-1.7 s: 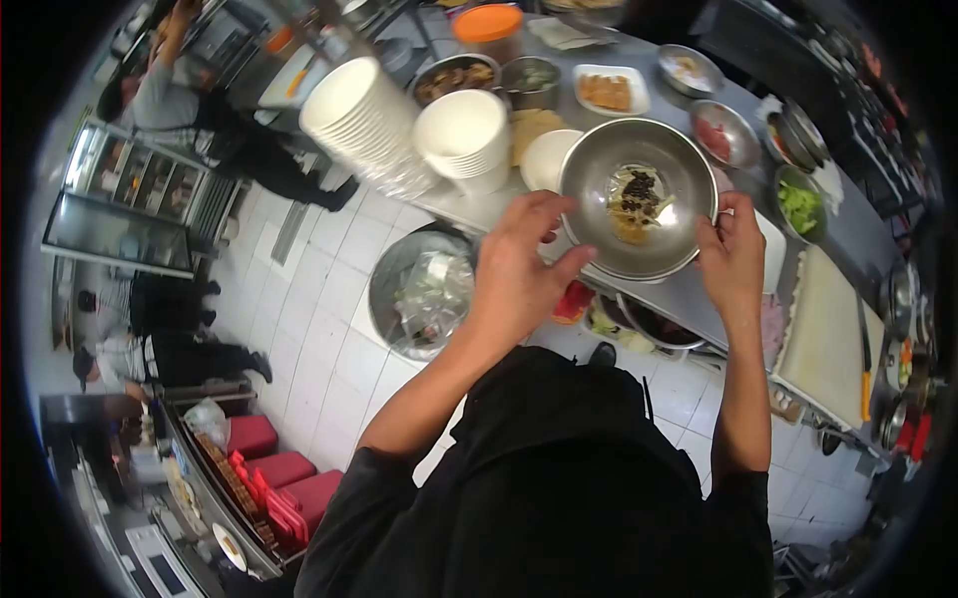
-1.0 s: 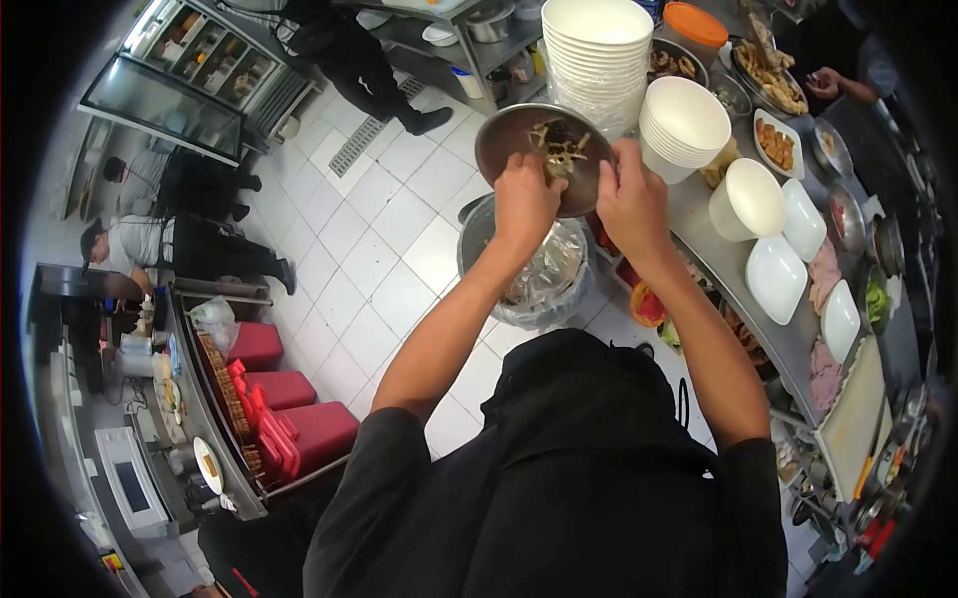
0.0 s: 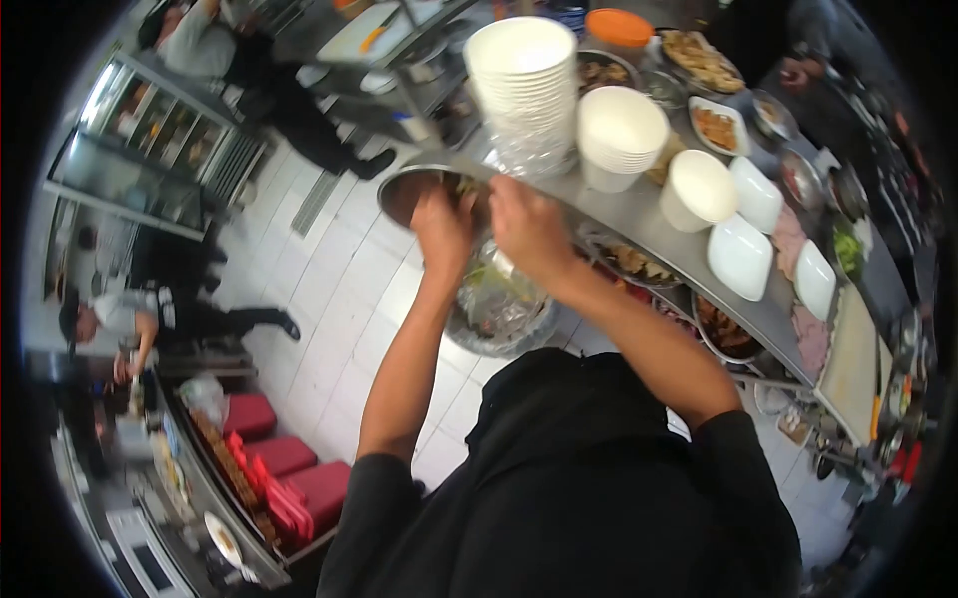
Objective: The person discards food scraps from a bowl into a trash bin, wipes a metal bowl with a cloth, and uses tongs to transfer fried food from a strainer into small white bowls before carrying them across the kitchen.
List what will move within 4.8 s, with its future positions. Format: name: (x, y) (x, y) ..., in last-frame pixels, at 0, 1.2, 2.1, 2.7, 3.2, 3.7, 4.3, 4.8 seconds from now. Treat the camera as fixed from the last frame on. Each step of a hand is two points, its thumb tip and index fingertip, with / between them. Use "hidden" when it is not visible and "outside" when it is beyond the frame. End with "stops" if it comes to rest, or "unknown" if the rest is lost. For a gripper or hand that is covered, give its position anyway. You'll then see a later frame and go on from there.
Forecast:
steel mixing bowl with dark scraps: (437, 196) (821, 282) (825, 274) stops
white square dish: (756, 194) (756, 194) (736, 166) (729, 157) stops
white square dish: (739, 256) (739, 256) (744, 245) (744, 226) stops
left hand: (473, 193)/(454, 192) (720, 278)/(706, 281) (719, 259)/(713, 266) (742, 268)/(733, 268) (629, 168)/(621, 151) (622, 122)/(619, 111) (718, 128)/(715, 129) (665, 178)/(662, 179)
right hand: (496, 197)/(496, 179) (827, 312)/(829, 317) (750, 191)/(749, 196) (779, 192)/(776, 183) (668, 82)/(673, 96) (839, 167)/(824, 134) (861, 188)/(853, 180) (715, 81)/(715, 92)

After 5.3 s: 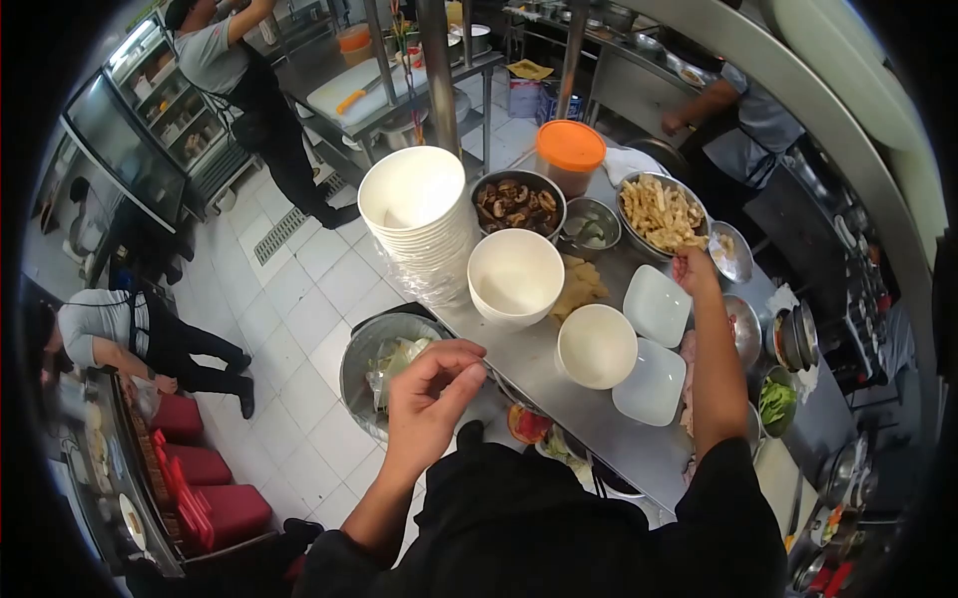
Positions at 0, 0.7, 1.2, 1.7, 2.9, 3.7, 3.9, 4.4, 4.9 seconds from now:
metal tongs: hidden hidden hidden hidden (856, 479) (875, 466) (855, 488) (699, 529) (707, 408)
left hand: (475, 368)/(480, 363) (461, 391)/(462, 383) (495, 386)/(499, 384) (648, 468)/(659, 461) (708, 495)/(717, 494) (766, 526)/(773, 515) (812, 531)/(803, 527) (688, 522)/(699, 520) (656, 457)/(644, 424)
right hand: (677, 244)/(679, 246) (581, 242)/(567, 224) (733, 335)/(731, 343) (726, 506)/(732, 507) (846, 478)/(844, 485) (874, 459)/(876, 456) (851, 482)/(857, 475) (698, 565)/(725, 504) (706, 431)/(723, 393)

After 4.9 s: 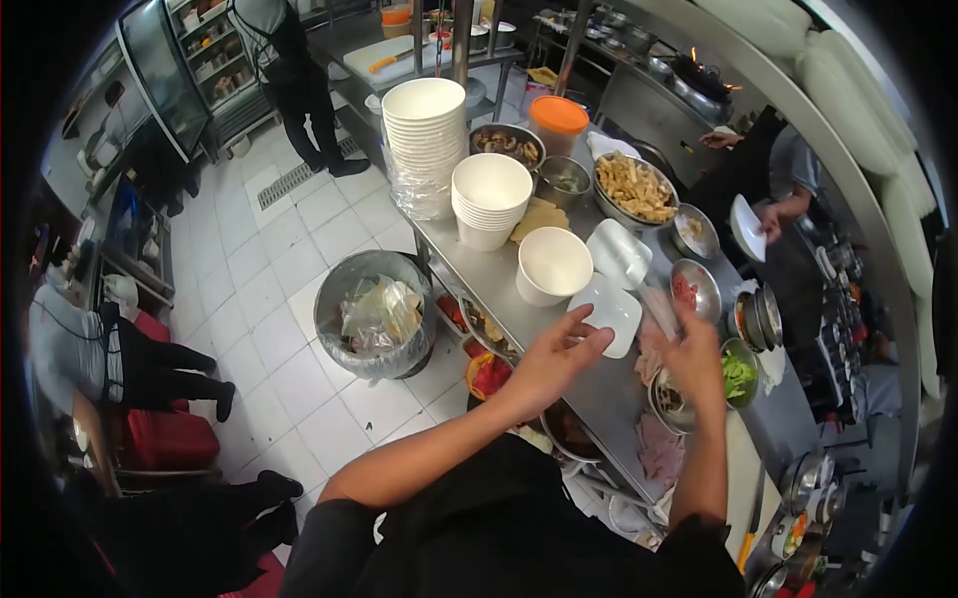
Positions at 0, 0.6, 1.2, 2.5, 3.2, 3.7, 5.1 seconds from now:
metal tongs: (653, 303) (650, 170) (658, 232) (663, 200) (656, 250) (668, 194) (689, 243)
left hand: (598, 325)/(589, 309) (513, 275)/(519, 268) (506, 261)/(516, 256) (476, 269)/(485, 261) (482, 267)/(489, 265) (475, 269)/(481, 265) (468, 280)/(475, 276)
right hand: (653, 325)/(669, 293) (668, 189)/(675, 187) (674, 253)/(682, 245) (687, 208)/(687, 204) (680, 269)/(683, 246) (682, 208)/(683, 204) (712, 252)/(714, 247)

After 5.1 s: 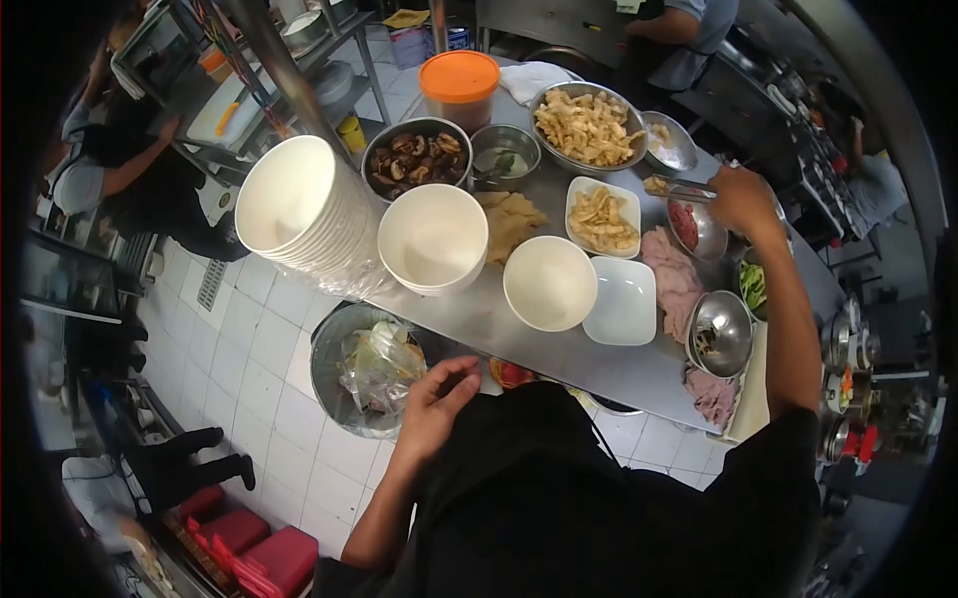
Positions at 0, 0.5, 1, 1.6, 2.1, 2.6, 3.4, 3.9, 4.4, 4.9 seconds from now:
metal tongs: (687, 190) (655, 153) (645, 139) (638, 200) (656, 212) (670, 228) (649, 134) (704, 172) (690, 306) (584, 123)
piece of fried food: (654, 185) (633, 146) hidden hidden hidden hidden hidden hidden hidden hidden
clump of fried food strips: hidden hidden hidden hidden hidden hidden (617, 114) (665, 130) (621, 303) (618, 296)
left hand: (473, 375)/(474, 357) (469, 375)/(470, 356) (463, 374)/(464, 356) (474, 374)/(476, 358) (454, 379)/(453, 362) (508, 357)/(507, 342) (477, 370)/(476, 356) (502, 365)/(504, 352) (512, 373)/(514, 359) (478, 378)/(478, 364)
right hand: (720, 197)/(717, 185) (693, 164)/(686, 151) (684, 146)/(681, 140) (671, 211)/(674, 194) (698, 225)/(694, 204) (702, 246)/(711, 233) (664, 141)/(681, 145) (737, 200)/(739, 184) (727, 325)/(734, 307) (612, 129)/(615, 116)

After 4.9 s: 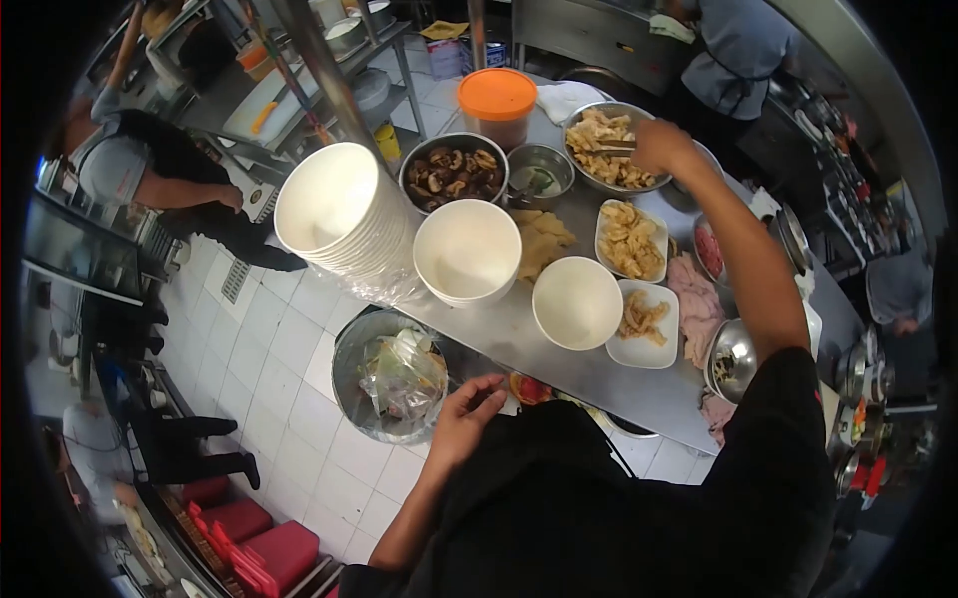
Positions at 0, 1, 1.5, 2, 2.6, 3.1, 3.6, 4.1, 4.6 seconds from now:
metal tongs: (617, 147) (708, 318) (646, 150) (694, 166) (707, 350) (687, 242) (722, 283) (692, 190) (631, 138)
left hand: (501, 390)/(501, 377) (525, 375)/(528, 360) (498, 379)/(500, 365) (516, 368)/(517, 355) (536, 380)/(540, 366) (584, 399)/(585, 377) (592, 369)/(579, 330) (602, 383)/(596, 359) (553, 389)/(555, 371)
right hand: (643, 154)/(647, 141) (739, 336)/(747, 313) (666, 151)/(679, 157) (716, 181)/(725, 189) (730, 380)/(739, 353) (709, 246)/(711, 241) (745, 304)/(756, 294) (709, 209)/(718, 200) (656, 145)/(662, 141)

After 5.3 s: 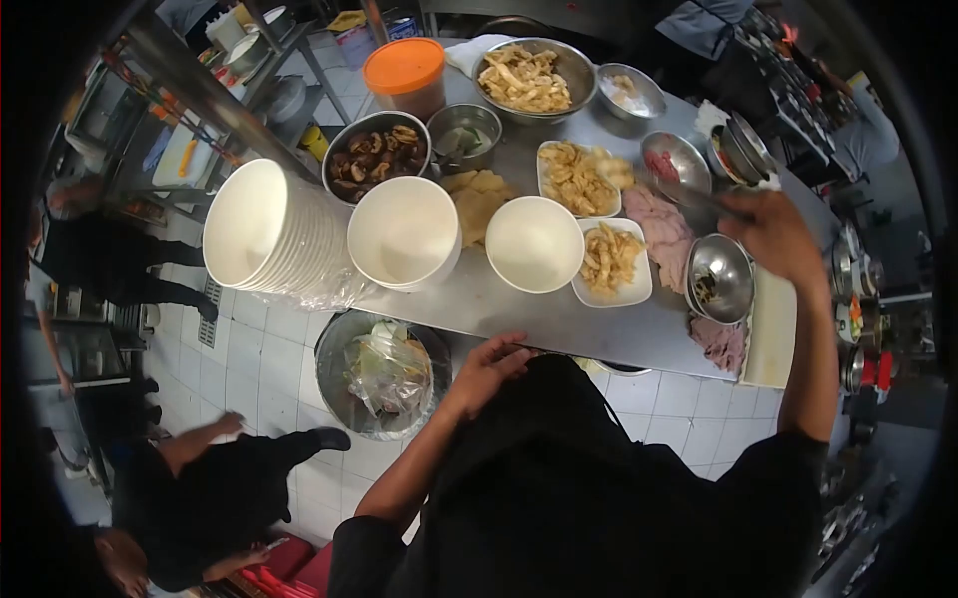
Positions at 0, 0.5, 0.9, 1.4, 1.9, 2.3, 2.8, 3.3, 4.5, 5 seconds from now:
metal tongs: (686, 194) (698, 202) (561, 71) (567, 89) (622, 79) (626, 164) (631, 95) (554, 80) (677, 262) (614, 73)
left hand: (524, 350)/(526, 333) (522, 352)/(524, 335) (492, 356)/(491, 339) (482, 349)/(480, 332) (489, 342)/(489, 325) (491, 344)/(490, 328) (484, 348)/(483, 332) (480, 353)/(477, 336) (492, 359)/(493, 343) (515, 351)/(514, 334)
right hand: (730, 225)/(727, 194) (723, 231)/(729, 206) (592, 68)/(602, 58) (594, 79)/(589, 75) (659, 87)/(654, 79) (665, 170)/(658, 159) (663, 96)/(663, 81) (581, 80)/(590, 78) (709, 284)/(711, 252) (633, 77)/(652, 87)

